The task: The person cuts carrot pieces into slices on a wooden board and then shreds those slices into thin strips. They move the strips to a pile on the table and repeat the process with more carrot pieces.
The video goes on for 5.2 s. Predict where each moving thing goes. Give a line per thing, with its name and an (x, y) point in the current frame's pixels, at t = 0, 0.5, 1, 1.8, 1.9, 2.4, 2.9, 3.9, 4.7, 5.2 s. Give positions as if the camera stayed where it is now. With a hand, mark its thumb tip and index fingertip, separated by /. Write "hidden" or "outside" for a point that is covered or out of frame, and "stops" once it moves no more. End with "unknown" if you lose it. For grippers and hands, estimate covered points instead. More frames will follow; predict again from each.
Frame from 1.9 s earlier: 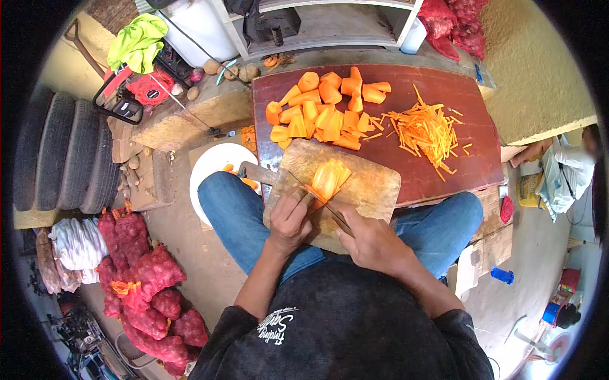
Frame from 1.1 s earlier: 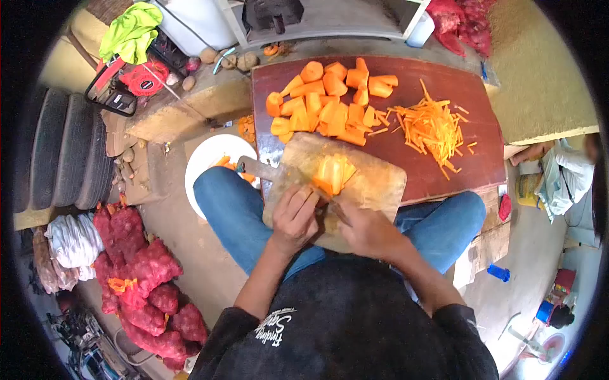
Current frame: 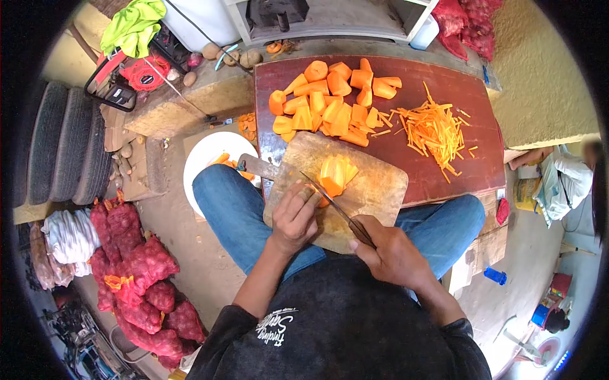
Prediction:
cleaver with wooden handle: (339, 209) (334, 206) (327, 200) (336, 204) (335, 205) (330, 205) (339, 202) (346, 212) (350, 221) (323, 195)
left hand: (310, 209)/(317, 193) (310, 209)/(318, 194) (311, 207)/(319, 196) (309, 204)/(316, 194) (309, 206)/(316, 195) (308, 206)/(316, 193) (317, 202)/(316, 193) (321, 220)/(319, 203) (322, 205)/(313, 190) (321, 205)/(313, 187)
right hand: (351, 245)/(355, 221) (346, 239)/(349, 217) (338, 228)/(345, 212) (350, 238)/(351, 217) (350, 239)/(350, 218) (344, 240)/(349, 220) (348, 227)/(347, 212) (358, 242)/(359, 226) (364, 252)/(362, 234) (333, 221)/(338, 208)

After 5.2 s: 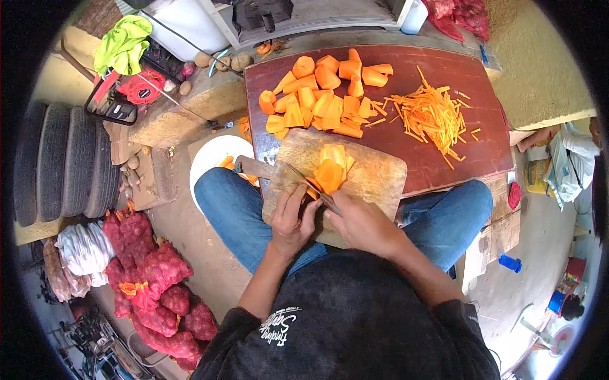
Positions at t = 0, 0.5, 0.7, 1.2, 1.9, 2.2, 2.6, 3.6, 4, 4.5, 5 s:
cleaver with wooden handle: (317, 190) (335, 203) (337, 208) (317, 192) (334, 210) (335, 202) (332, 202) (314, 189) (332, 189) (328, 205) (328, 205)
left hand: (315, 201)/(305, 183) (317, 202)/(304, 185) (315, 202)/(305, 187) (315, 201)/(304, 188) (315, 203)/(305, 191) (315, 203)/(302, 189) (315, 203)/(303, 189) (314, 202)/(304, 189) (316, 200)/(305, 188) (313, 203)/(302, 192) (311, 207)/(300, 195)
right hand: (329, 216)/(333, 202) (352, 235)/(347, 206) (354, 243)/(350, 211) (330, 216)/(326, 197) (356, 243)/(348, 215) (357, 236)/(352, 207) (354, 237)/(351, 208) (328, 210)/(325, 197) (357, 217)/(348, 201) (352, 235)/(343, 213) (351, 236)/(344, 217)

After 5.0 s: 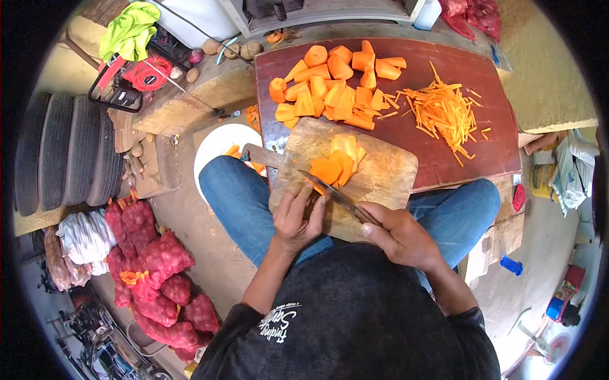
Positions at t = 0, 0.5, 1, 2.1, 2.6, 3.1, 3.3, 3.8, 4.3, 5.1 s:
cleaver with wooden handle: (340, 197) (336, 197) (325, 193) (396, 182) (385, 188) (383, 188) (392, 187) (394, 135) (431, 125) (371, 175)
bunch of broad carrot slices: (338, 161) (338, 161) (338, 161) (348, 154) (349, 151) (351, 149) (368, 144) (362, 105) (372, 114) (372, 114)
left hand: (321, 198)/(310, 185) (320, 199)/(309, 184) (318, 199)/(308, 186) (335, 180)/(330, 156) (339, 175)/(338, 151) (352, 183)/(341, 147) (367, 179)/(360, 145) (366, 128)/(359, 96) (367, 143)/(361, 117) (309, 109)/(298, 92)
right hand: (362, 229)/(355, 209) (355, 227)/(350, 207) (342, 222)/(336, 201) (412, 190)/(402, 189) (396, 192)/(391, 185) (392, 194)/(385, 177) (402, 193)/(396, 182) (403, 144)/(406, 122) (446, 142)/(441, 122) (396, 211)/(393, 185)

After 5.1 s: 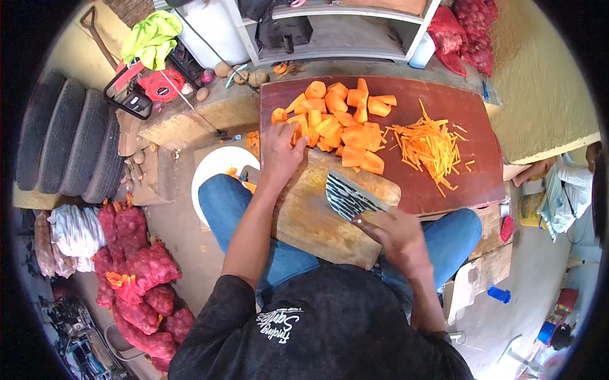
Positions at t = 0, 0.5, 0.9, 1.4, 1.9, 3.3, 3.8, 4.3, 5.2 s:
cleaver with wooden handle: (357, 202) (361, 206) (361, 206) (358, 203) (363, 198) (344, 219) (332, 205) (340, 220) (336, 219)
small stack of yellow-orange carrot slices: hidden (307, 137) (306, 154) (304, 182) (329, 199) (330, 203) (328, 200) (330, 205) (330, 204)
left hand: (305, 139)/(297, 123) (307, 140)/(304, 126) (308, 155)/(306, 142) (306, 198)/(307, 177) (331, 213)/(327, 201) (332, 216)/(335, 205) (330, 218)/(333, 209) (328, 220)/(331, 209) (323, 225)/(329, 214)
right hand: (377, 235)/(375, 211) (466, 219)/(478, 208) (484, 219)/(477, 215) (369, 242)/(367, 216) (375, 228)/(379, 204) (352, 248)/(355, 222) (345, 234)/(345, 210) (350, 245)/(350, 219) (343, 246)/(345, 220)

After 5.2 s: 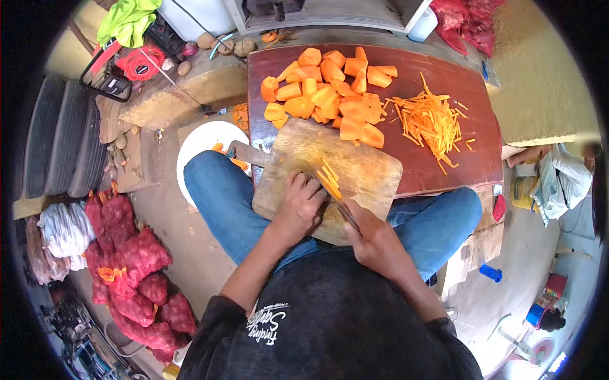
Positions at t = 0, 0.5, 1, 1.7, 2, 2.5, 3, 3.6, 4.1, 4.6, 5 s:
cleaver with wooden handle: (335, 198) (323, 185) (337, 205) (333, 204) (331, 203) (329, 202) (342, 197) (428, 155) (432, 179) (420, 185) (398, 191)
small stack of yellow-orange carrot slices: (328, 180) (325, 176) (329, 182) (328, 180) (328, 179) (329, 178) (334, 175) (421, 140) hidden hidden hidden
left hand: (321, 203)/(328, 192) (319, 204)/(325, 193) (318, 203)/(318, 198) (315, 206)/(315, 198) (314, 209)/(316, 197) (312, 208)/(316, 196) (299, 195)/(301, 188) (323, 193)/(323, 185) (435, 141)/(439, 123) (361, 133)/(360, 118) (355, 135)/(353, 120)
right hand: (345, 228)/(347, 199) (343, 223)/(341, 195) (347, 236)/(349, 206) (345, 234)/(344, 208) (343, 233)/(343, 209) (347, 231)/(346, 208) (363, 225)/(360, 206) (431, 186)/(440, 168) (425, 207)/(437, 189) (419, 215)/(424, 198) (400, 220)/(404, 202)

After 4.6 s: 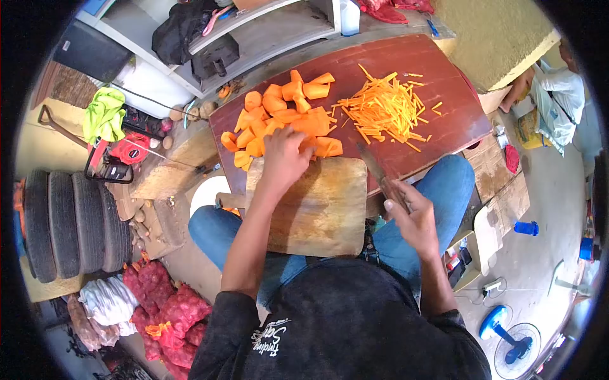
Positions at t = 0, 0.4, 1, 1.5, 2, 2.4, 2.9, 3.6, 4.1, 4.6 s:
cleaver with wooden handle: (379, 175) (359, 190) (362, 185) (375, 184) (335, 203) (310, 209) (316, 221) (303, 211) (302, 217) (303, 223)
left hand: (312, 149)/(306, 136) (308, 153)/(301, 141) (321, 149)/(312, 133) (338, 141)/(342, 130) (299, 214)/(294, 205) (297, 212)/(293, 200) (303, 222)/(302, 208) (302, 223)/(302, 210) (298, 226)/(297, 214) (295, 231)/(293, 219)
right hand: (387, 204)/(391, 186) (369, 217)/(370, 197) (373, 211)/(374, 191) (385, 212)/(386, 193) (352, 224)/(349, 209) (331, 236)/(326, 213) (337, 251)/(334, 227) (322, 235)/(316, 216) (322, 242)/(315, 220) (320, 246)/(314, 222)

